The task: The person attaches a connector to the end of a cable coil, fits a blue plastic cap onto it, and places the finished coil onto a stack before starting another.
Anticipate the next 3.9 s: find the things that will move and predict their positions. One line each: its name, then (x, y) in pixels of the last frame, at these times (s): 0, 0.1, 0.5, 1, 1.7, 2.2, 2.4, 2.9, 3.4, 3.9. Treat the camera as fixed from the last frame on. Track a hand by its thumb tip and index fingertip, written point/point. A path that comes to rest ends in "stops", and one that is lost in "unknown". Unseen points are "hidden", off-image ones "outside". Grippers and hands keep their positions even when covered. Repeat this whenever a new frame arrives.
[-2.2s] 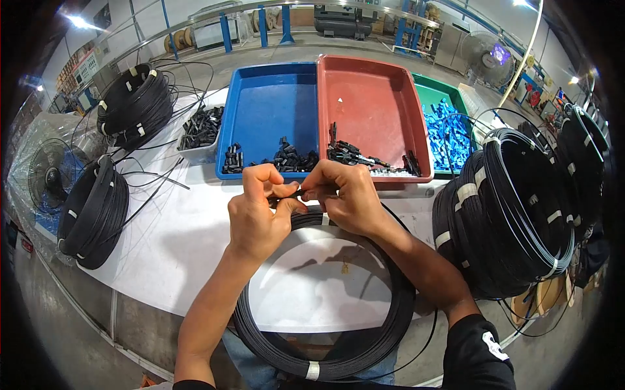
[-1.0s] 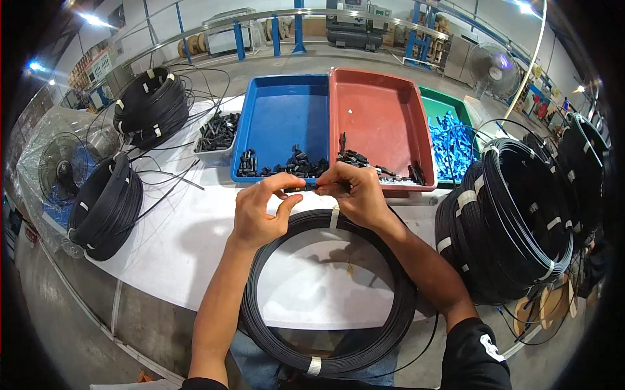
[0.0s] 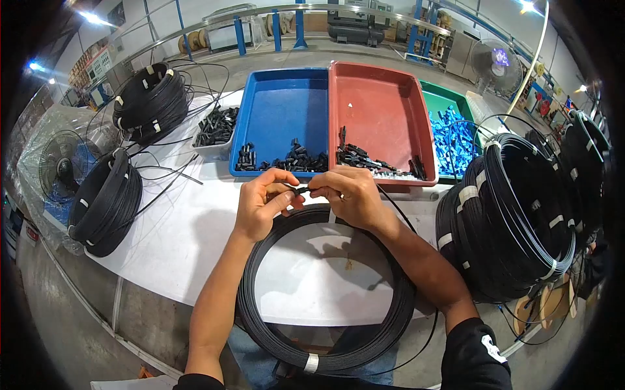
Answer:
black cable connector: (300, 190) (300, 192) (299, 203) (298, 204) (303, 209) stops
left hand: (291, 192)/(293, 182) (290, 194)/(295, 192) (290, 216)/(287, 224) (287, 211)/(284, 227) (296, 219)/(283, 221) (296, 215)/(287, 221) (299, 218)/(286, 224) (291, 212)/(281, 226) stops
right hand: (320, 187)/(314, 185) (320, 188)/(315, 188) (320, 199)/(314, 198) (316, 200)/(309, 195) (309, 204)/(308, 199) (310, 199)/(307, 195) (311, 211)/(311, 205) (316, 200)/(309, 193) (315, 201)/(306, 193) (313, 210)/(309, 201)

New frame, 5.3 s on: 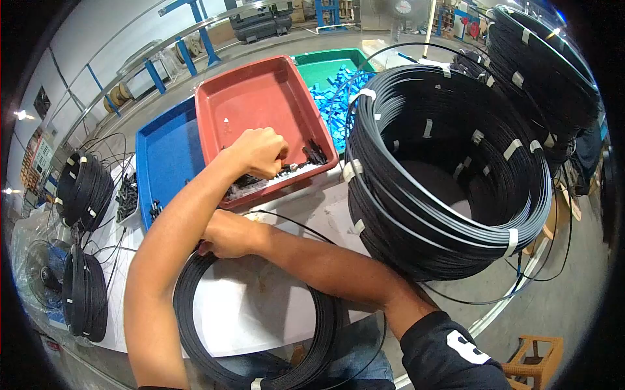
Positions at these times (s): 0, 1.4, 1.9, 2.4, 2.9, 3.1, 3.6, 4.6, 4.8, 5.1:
left hand: (272, 162)/(276, 161) (189, 175)/(195, 170) (176, 227)/(169, 208) (177, 233)/(170, 213) (181, 234)/(176, 216) (183, 234)/(178, 219) (187, 235)/(178, 216) (190, 248)/(181, 230) (187, 176)/(188, 158) (311, 97)/(313, 90)
right hand: (205, 250)/(194, 247) (205, 228)/(191, 223) (199, 226)/(189, 222) (201, 224)/(190, 221) (202, 225)/(191, 221) (204, 225)/(194, 223) (202, 234)/(189, 227) (207, 237)/(201, 228) (207, 231)/(206, 223) (217, 234)/(214, 228)

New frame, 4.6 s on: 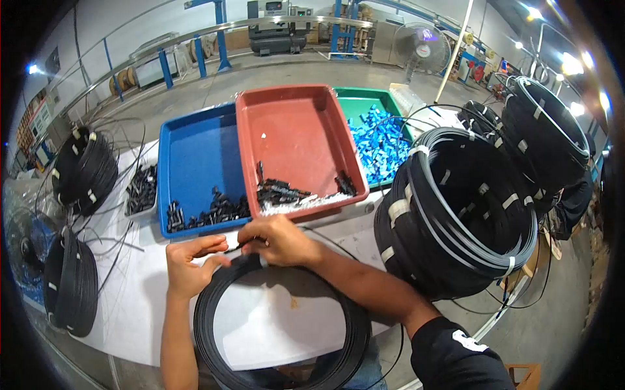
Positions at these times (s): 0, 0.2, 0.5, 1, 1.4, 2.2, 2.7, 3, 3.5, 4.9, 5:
blue plastic cap: hidden hidden hidden hidden hidden (213, 213) (191, 235) (200, 237) (205, 244) stops
left hand: (227, 259)/(220, 240) (250, 187)/(253, 169) (352, 132)/(353, 126) (361, 116)/(361, 113) (377, 132)/(380, 129) (218, 215)/(212, 210) (196, 236)/(187, 224) (206, 242)/(192, 228) (216, 248)/(209, 238) (206, 248)/(203, 242) (205, 247)/(202, 240)
right hand: (247, 250)/(243, 240) (246, 244)/(247, 236) (253, 247)/(250, 241) (284, 228)/(279, 220) (288, 219)/(282, 211) (253, 245)/(252, 237) (250, 244)/(249, 236) (250, 241)/(246, 232) (248, 241)/(238, 228) (244, 254)/(230, 246) (246, 253)/(233, 245)

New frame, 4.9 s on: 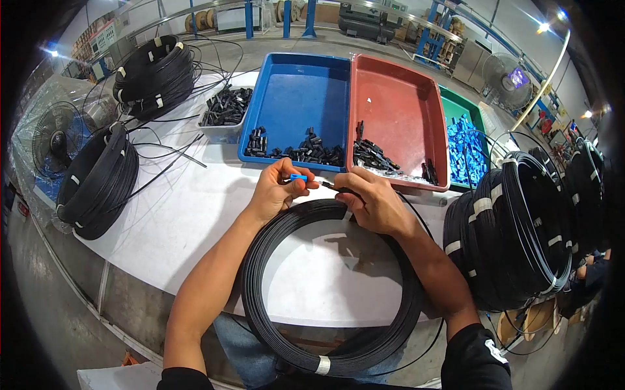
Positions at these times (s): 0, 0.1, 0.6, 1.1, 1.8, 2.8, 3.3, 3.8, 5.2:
blue plastic cap: (298, 177) (295, 174) (308, 185) (306, 188) (307, 185) (314, 188) (315, 188) (318, 187) (320, 186)
left hand: (300, 179)/(293, 173) (300, 177)/(293, 171) (315, 193)/(309, 178) (317, 191)/(305, 182) (318, 189)/(307, 180) (326, 197)/(316, 188) (323, 196)/(318, 186) (321, 188)/(321, 185) (317, 194)/(307, 155)
right hand: (341, 197)/(333, 183) (342, 197)/(334, 184) (343, 199)/(333, 187) (346, 200)/(334, 191) (342, 199)/(334, 191) (343, 197)/(344, 189) (338, 200)/(343, 192) (349, 193)/(346, 190) (345, 188)/(351, 184)

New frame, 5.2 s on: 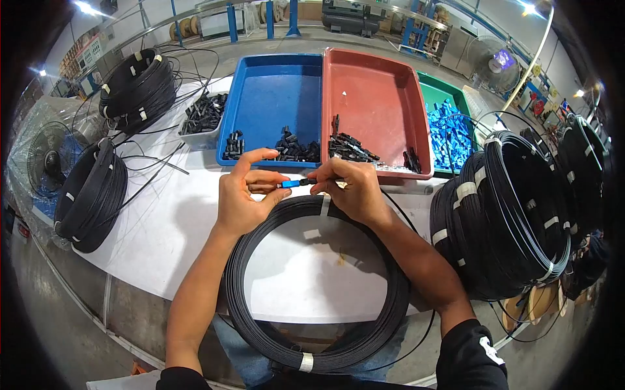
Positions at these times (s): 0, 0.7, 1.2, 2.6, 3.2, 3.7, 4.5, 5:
black cable coil with white tape: (317, 284) (317, 284) (317, 284) (324, 268) (322, 269) (317, 277) (312, 283) (313, 338)
left hand: (288, 191)/(274, 154) (291, 192)/(274, 155) (294, 203)/(284, 168) (207, 339)/(209, 334) (201, 384)/(184, 365) (163, 342)/(155, 311) (176, 295)/(155, 280) (177, 375)/(179, 287)
right hand: (316, 183)/(321, 178) (317, 183)/(321, 176) (319, 188)/(315, 177) (316, 209)/(301, 182) (316, 212)/(302, 182) (309, 215)/(309, 178) (255, 375)/(219, 324) outside/(227, 378)

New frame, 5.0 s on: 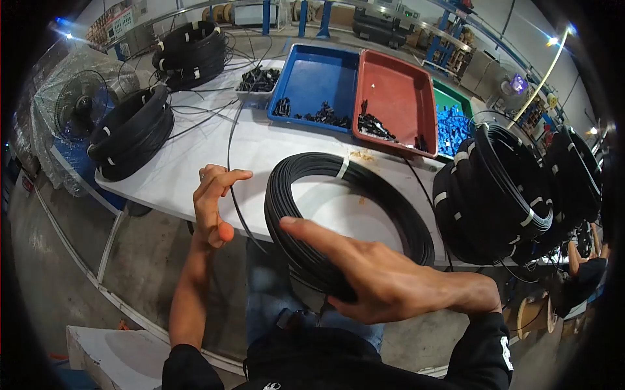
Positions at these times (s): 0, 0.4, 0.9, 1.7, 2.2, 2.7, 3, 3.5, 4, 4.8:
black cable coil with white tape: (349, 226) (400, 233) (425, 247) (381, 197) (337, 52) (333, 156) (338, 169) (338, 192) (336, 209) (337, 208)
black cable connector: hidden hidden hidden hidden (385, 205) (388, 219) (389, 224) hidden hidden hidden
blue plastic cap: hidden hidden hidden (342, 214) (392, 202) (185, 253) (397, 219) (210, 282) (196, 260) (197, 263)
left hand: (227, 239)/(244, 174) (262, 217)/(205, 69) (213, 245)/(221, 66) (225, 258)/(178, 185) (141, 200)/(148, 169) (252, 233)/(222, 197) (268, 224)/(252, 210) (276, 232)/(236, 222) (269, 227)/(243, 212) (181, 150)/(167, 125)
right hand: (339, 298)/(293, 219) (466, 317)/(459, 94) (525, 336)/(510, 110) (552, 272)/(533, 121) (482, 201)/(462, 184) (461, 240)/(441, 187) (416, 224)/(424, 199) (395, 234)/(430, 210) (390, 233)/(400, 226) (388, 234)/(400, 226)

